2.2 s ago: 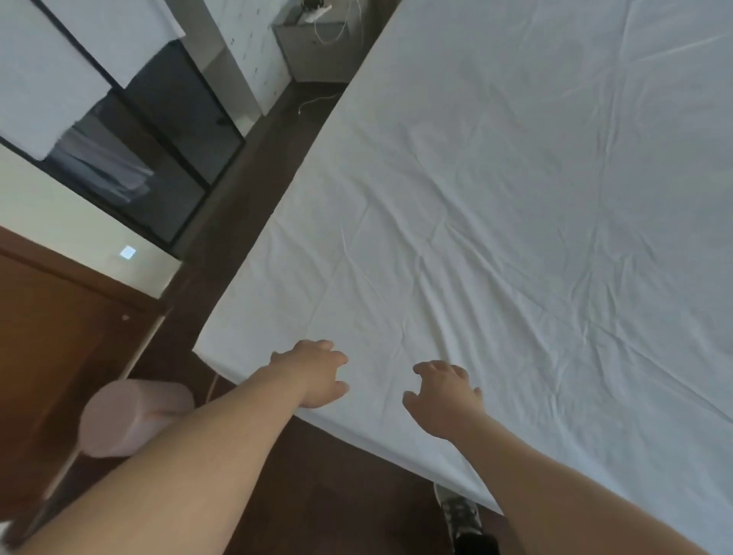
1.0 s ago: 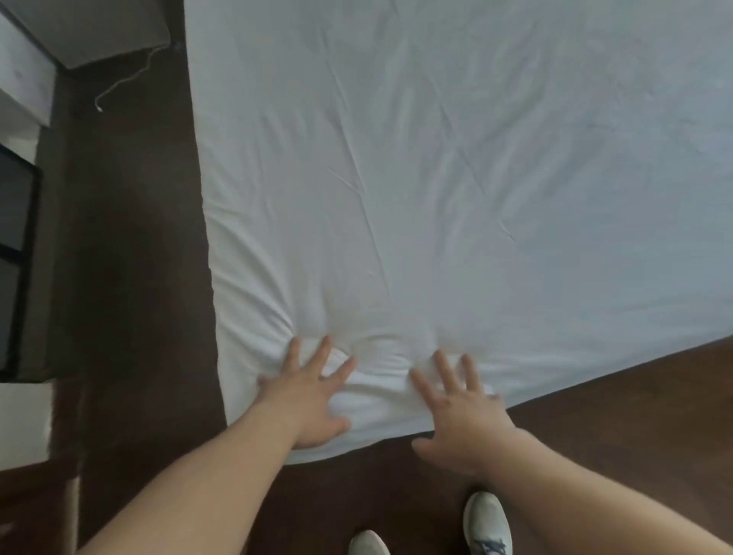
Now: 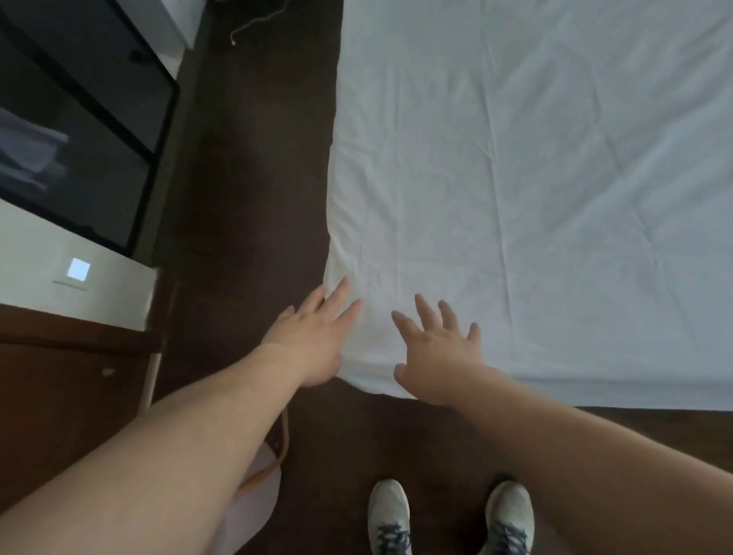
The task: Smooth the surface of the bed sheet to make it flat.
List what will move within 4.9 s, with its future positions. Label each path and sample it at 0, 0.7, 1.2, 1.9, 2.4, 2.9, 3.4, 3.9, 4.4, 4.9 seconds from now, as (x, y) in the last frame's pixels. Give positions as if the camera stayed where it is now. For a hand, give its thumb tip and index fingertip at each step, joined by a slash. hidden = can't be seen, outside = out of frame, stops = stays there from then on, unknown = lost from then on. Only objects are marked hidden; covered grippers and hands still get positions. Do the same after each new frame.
white bed sheet: (527, 195) (589, 199) (685, 39) stops
left hand: (328, 350)/(356, 304) (377, 387)/(409, 364) outside unknown
right hand: (400, 366)/(395, 313) (548, 424)/(525, 388) outside unknown

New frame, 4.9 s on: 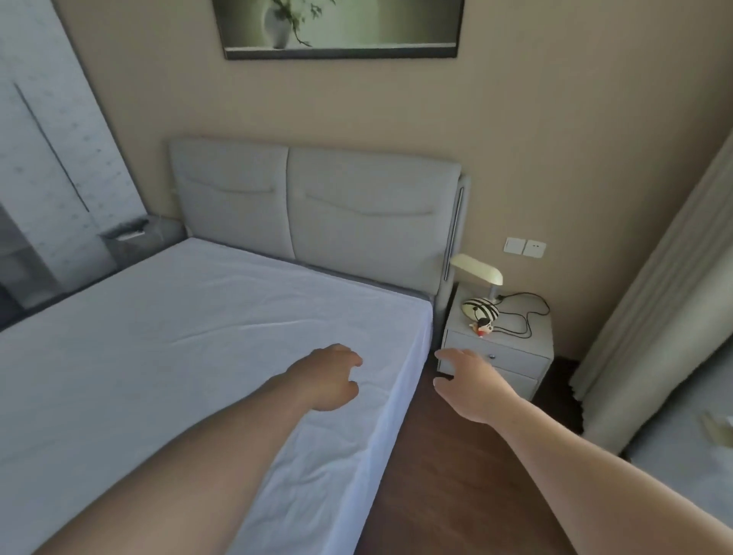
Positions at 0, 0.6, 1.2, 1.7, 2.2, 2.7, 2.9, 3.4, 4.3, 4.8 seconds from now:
white bed sheet: (178, 360) (178, 360) (178, 360) (340, 312) (348, 304) (340, 314) (336, 313) (333, 312) (336, 303) (306, 300)
left hand: (356, 382)/(360, 356) (386, 268)/(384, 261) (403, 295)/(398, 294) (411, 325)/(400, 313) (414, 325)/(405, 310) (415, 328)/(412, 315) (394, 319)/(390, 314) (385, 323)/(365, 309) (413, 309)/(413, 310) (345, 304)/(332, 299)
right hand: (440, 379)/(437, 349) (445, 257)/(441, 254) (435, 281)/(434, 288) (424, 302)/(427, 306) (428, 296)/(430, 299) (432, 296)/(434, 302) (416, 288)/(416, 294) (390, 287)/(386, 285) (425, 291)/(425, 293) (360, 274)/(363, 275)

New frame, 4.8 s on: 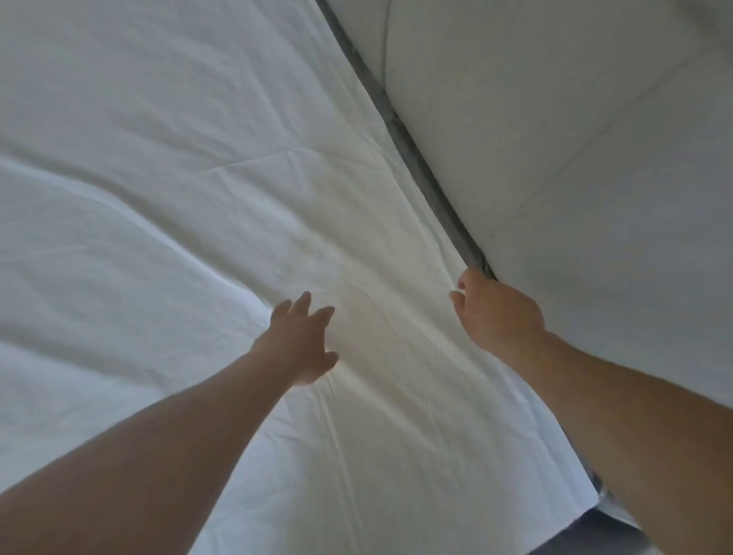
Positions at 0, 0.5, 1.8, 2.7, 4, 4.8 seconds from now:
white bed sheet: (240, 269) (252, 237) (250, 134) (233, 131) (322, 324) (374, 399)
left hand: (339, 352)/(330, 300) (355, 301)/(339, 238) (317, 175)/(270, 129) (315, 173)/(268, 128) (437, 495)/(425, 457) outside/(476, 544)
right hand: (456, 286)/(468, 290) (415, 185)/(402, 176) (366, 109)/(360, 109) (339, 159)/(346, 133) (564, 442)/(568, 427) (586, 489)/(587, 505)

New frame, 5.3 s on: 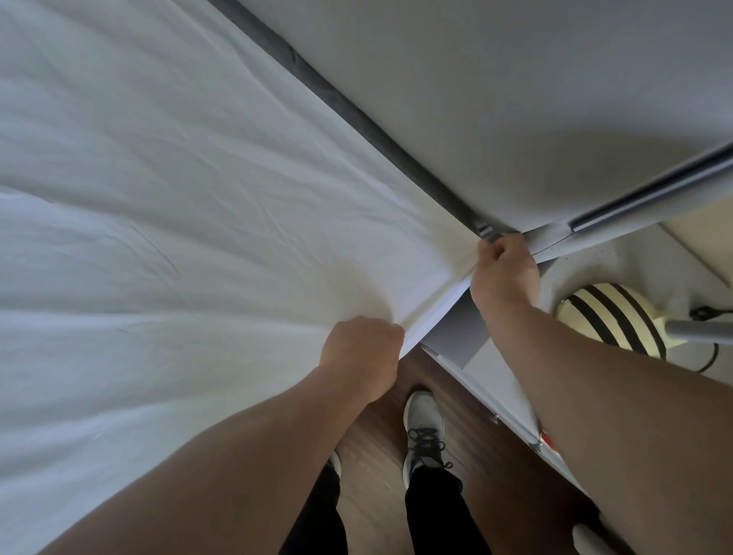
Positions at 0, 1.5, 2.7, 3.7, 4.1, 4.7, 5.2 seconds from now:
white bed sheet: (189, 235) (125, 196) outside outside stops
left hand: (378, 349)/(387, 344) (299, 238)/(266, 165) (120, 388)/(96, 339) unknown
right hand: (495, 240)/(492, 253) (373, 130)/(378, 120) (218, 317)/(190, 278) unknown

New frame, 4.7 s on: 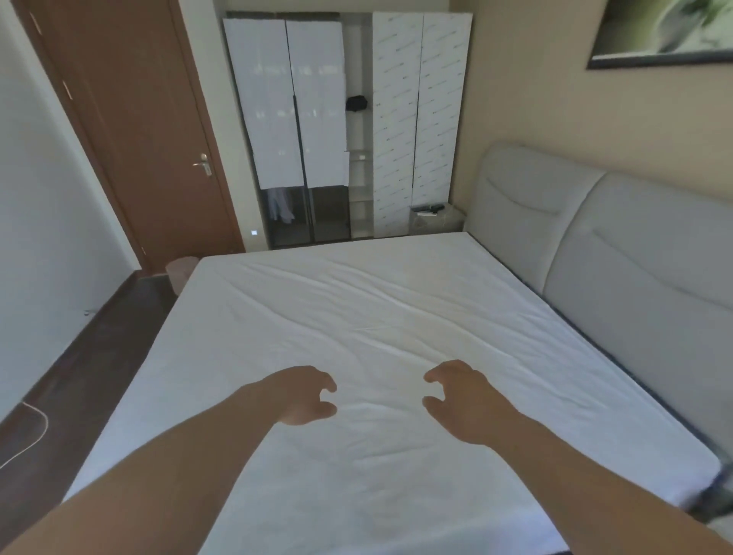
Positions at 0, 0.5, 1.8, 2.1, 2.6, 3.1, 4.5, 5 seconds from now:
white bed sheet: (361, 338) (361, 338) (361, 338) (361, 338) (185, 420) (164, 418) (295, 375) (295, 375)
left hand: (335, 401)/(336, 380) (248, 522)/(272, 480) outside outside/(30, 543) outside outside/(75, 551) outside outside
right hand: (426, 395)/(426, 373) outside/(415, 520) outside outside outside outside/(87, 553) outside outside

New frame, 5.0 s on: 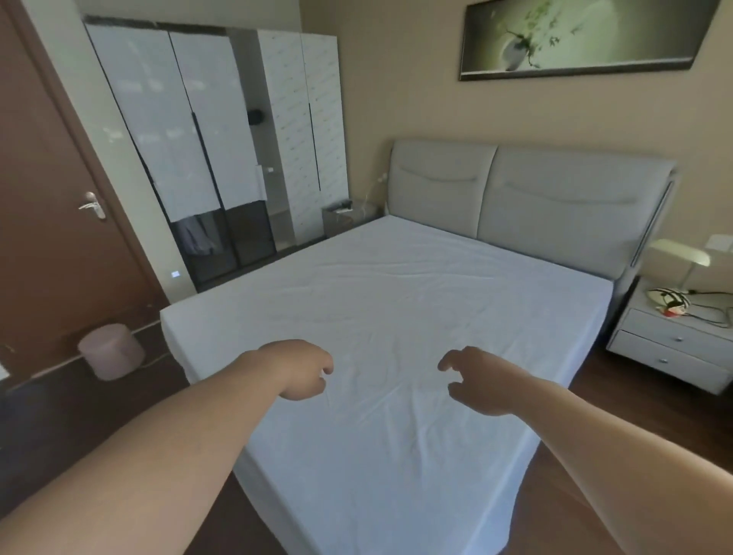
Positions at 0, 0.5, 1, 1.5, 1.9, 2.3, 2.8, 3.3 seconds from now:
white bed sheet: (395, 320) (395, 320) (395, 320) (287, 368) (277, 368) (264, 378) (296, 393) (341, 410)
left hand: (323, 377)/(331, 364) (296, 416)/(308, 410) (275, 423)/(301, 428) (253, 455)/(254, 460) (239, 453)/(241, 461) (207, 436)/(239, 427) (263, 458)/(292, 452) (298, 521)/(320, 511)
right hand: (452, 384)/(440, 367) (367, 457)/(369, 447) (299, 481)/(324, 468) (282, 496)/(292, 495) (268, 499)/(274, 505) (255, 470)/(270, 451) (311, 504)/(324, 481) outside

